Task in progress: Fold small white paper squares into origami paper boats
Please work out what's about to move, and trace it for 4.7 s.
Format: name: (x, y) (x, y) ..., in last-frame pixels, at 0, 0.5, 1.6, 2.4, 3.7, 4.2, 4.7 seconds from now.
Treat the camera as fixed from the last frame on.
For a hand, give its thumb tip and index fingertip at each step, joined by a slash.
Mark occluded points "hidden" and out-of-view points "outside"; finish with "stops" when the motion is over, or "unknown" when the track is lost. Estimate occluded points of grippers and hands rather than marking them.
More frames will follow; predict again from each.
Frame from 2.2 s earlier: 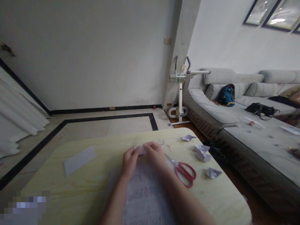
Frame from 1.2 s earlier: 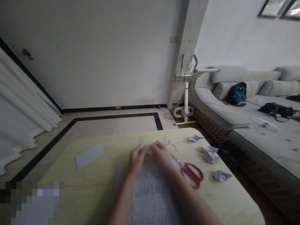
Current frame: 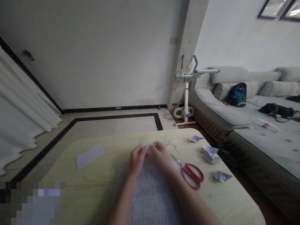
left hand: (147, 147)/(148, 150) (147, 147)/(148, 150) (147, 148)/(148, 152) (145, 145)/(145, 145) (145, 146)/(148, 144) (146, 146)/(148, 148) (148, 147)/(149, 147)
right hand: (151, 146)/(152, 150) (151, 145)/(151, 150) (150, 145)/(148, 149) (147, 148)/(146, 152) (146, 154)/(146, 153) (153, 146)/(151, 145) (153, 146)/(150, 146)

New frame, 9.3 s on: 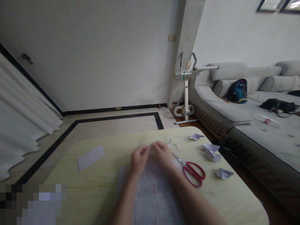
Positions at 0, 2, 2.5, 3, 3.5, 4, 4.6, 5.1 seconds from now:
small white origami paper: (151, 149) (141, 144) (141, 142) (152, 148) (152, 147) stops
left hand: (150, 148)/(151, 149) (139, 145)/(142, 152) (138, 143)/(141, 150) unknown

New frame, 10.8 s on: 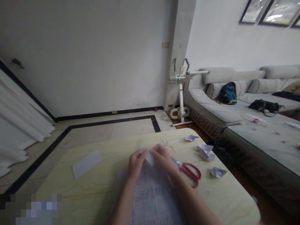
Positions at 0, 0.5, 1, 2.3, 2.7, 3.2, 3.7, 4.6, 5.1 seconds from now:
small white origami paper: (149, 157) (149, 153) (148, 154) (143, 150) (146, 151) (147, 150) stops
right hand: (152, 150)/(154, 153) (153, 148)/(155, 151) (151, 151)/(153, 153) (149, 153)/(150, 153) (147, 156)/(149, 147) (151, 153)/(149, 153) (151, 151)/(151, 152) (150, 150)/(148, 155) (149, 152)/(149, 154)

